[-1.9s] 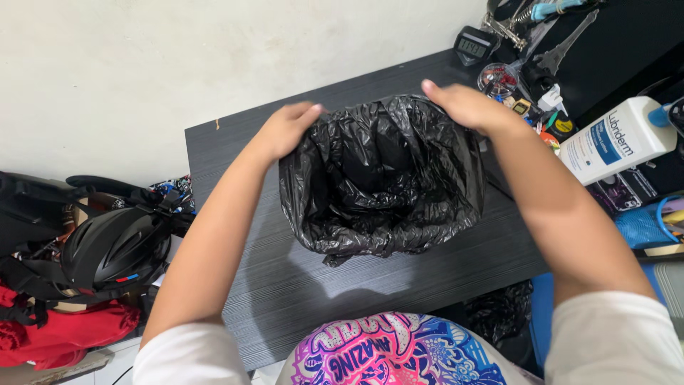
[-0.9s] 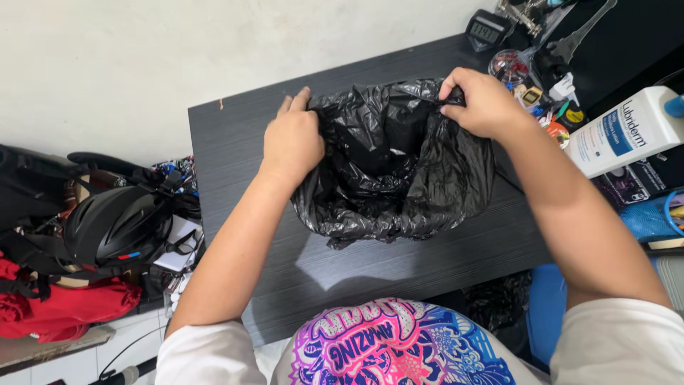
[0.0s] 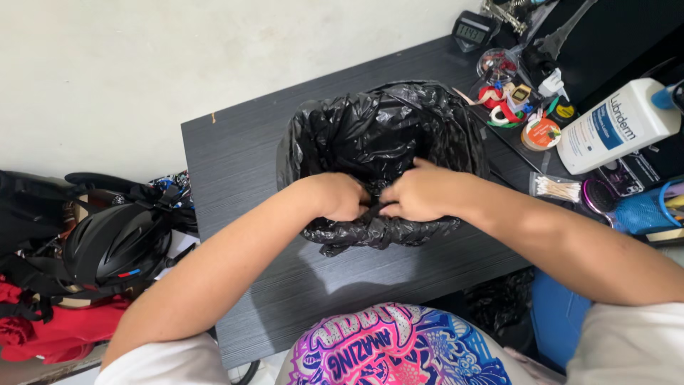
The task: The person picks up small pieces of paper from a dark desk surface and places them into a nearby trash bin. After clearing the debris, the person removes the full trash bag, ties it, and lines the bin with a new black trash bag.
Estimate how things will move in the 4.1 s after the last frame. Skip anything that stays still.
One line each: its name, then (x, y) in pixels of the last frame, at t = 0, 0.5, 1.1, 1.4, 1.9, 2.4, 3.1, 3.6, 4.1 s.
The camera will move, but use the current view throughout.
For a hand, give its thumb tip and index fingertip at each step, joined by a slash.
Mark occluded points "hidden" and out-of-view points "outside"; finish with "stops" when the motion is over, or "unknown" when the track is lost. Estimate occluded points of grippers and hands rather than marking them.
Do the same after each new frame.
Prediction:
blue trash bin with black liner: (383, 166) (384, 169) (387, 171) (387, 176) (386, 178) (390, 183) (393, 184) (387, 176) (381, 166)
left hand: (363, 212)/(364, 200) (354, 208)/(361, 204) (346, 174)/(349, 167) (351, 209)/(350, 202) (352, 219)/(356, 216) (353, 228)/(353, 228) (345, 201)/(344, 195) (324, 222)/(317, 217) (302, 185)/(274, 143)
right hand: (388, 212)/(394, 203) (398, 209)/(397, 206) (400, 187)/(394, 155) (407, 205)/(392, 196) (403, 216)/(400, 215) (411, 237)/(413, 231) (403, 191)/(401, 175) (438, 211)/(427, 195) (478, 156)/(474, 126)

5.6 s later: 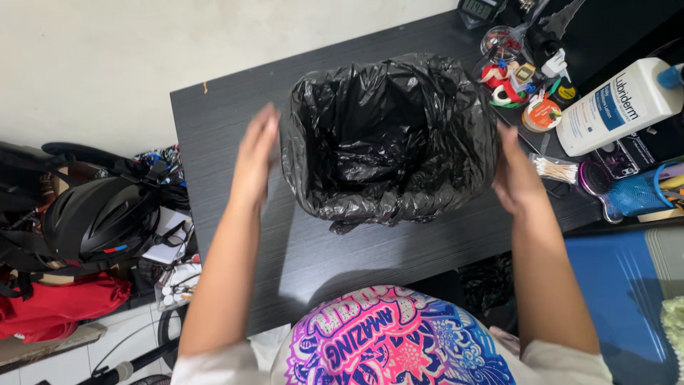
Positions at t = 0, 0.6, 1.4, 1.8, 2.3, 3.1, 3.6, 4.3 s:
blue trash bin with black liner: (389, 142) (383, 135) (380, 128) (373, 123) (371, 125) (208, 111) (198, 100) (196, 100)
left hand: (272, 126)/(270, 110) (302, 178)/(299, 155) (297, 188)/(297, 166) (300, 199)/(271, 161) (300, 196)/(313, 173) (256, 174)/(260, 167) (254, 143)/(259, 139) (256, 137)/(255, 124)
right hand: (514, 128)/(482, 117) (491, 154)/(476, 134) (479, 165)/(477, 149) (466, 164)/(471, 152) (448, 173)/(436, 152) (385, 191)/(397, 153) (390, 191)/(399, 163) (392, 191)/(396, 167)

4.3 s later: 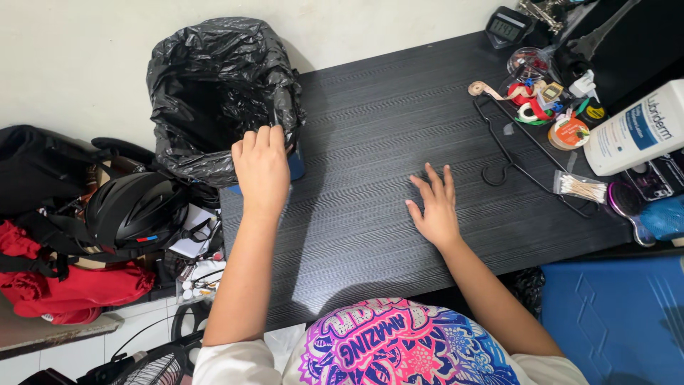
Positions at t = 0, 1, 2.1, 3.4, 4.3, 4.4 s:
blue trash bin with black liner: (227, 106) (252, 84) stops
tiny white paper scrap: hidden hidden hidden (570, 111) (548, 146) (483, 163)
left hand: (280, 142)/(279, 130) (358, 212)/(330, 174) (372, 215)/(372, 208) (393, 215)/(393, 208) (421, 213)/(424, 204) (423, 204)/(424, 186)
right hand: (407, 201)/(412, 178) (464, 218)/(478, 177) (515, 126)/(508, 120) (566, 129)/(567, 119) (552, 144)/(550, 138) (485, 165)/(487, 164)

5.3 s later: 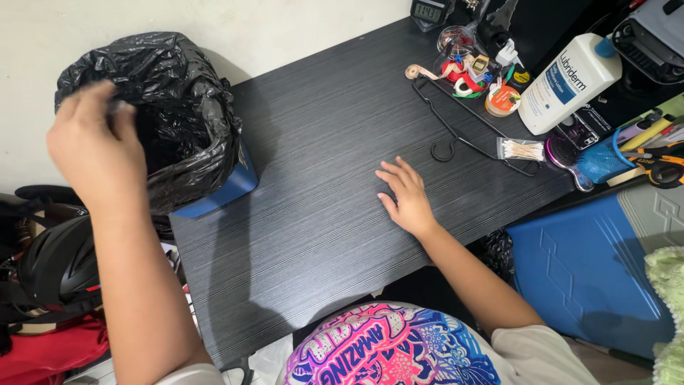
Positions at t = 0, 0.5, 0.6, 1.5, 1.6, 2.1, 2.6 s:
crumpled pinkish-white paper piece: hidden (500, 90) (500, 90) (472, 101) (429, 126) (356, 153) (123, 81)
left hand: (127, 114)/(103, 81) (353, 174)/(354, 149) (375, 180)/(377, 158) (386, 176)/(388, 157) (385, 167)/(381, 143) (352, 154)/(353, 147) (126, 87)/(100, 66)
right hand: (379, 196)/(377, 174) (486, 119)/(495, 99) (492, 112)/(502, 90) (470, 125)/(477, 101) (432, 154)/(435, 128) (365, 197)/(358, 166) (371, 209)/(363, 191)

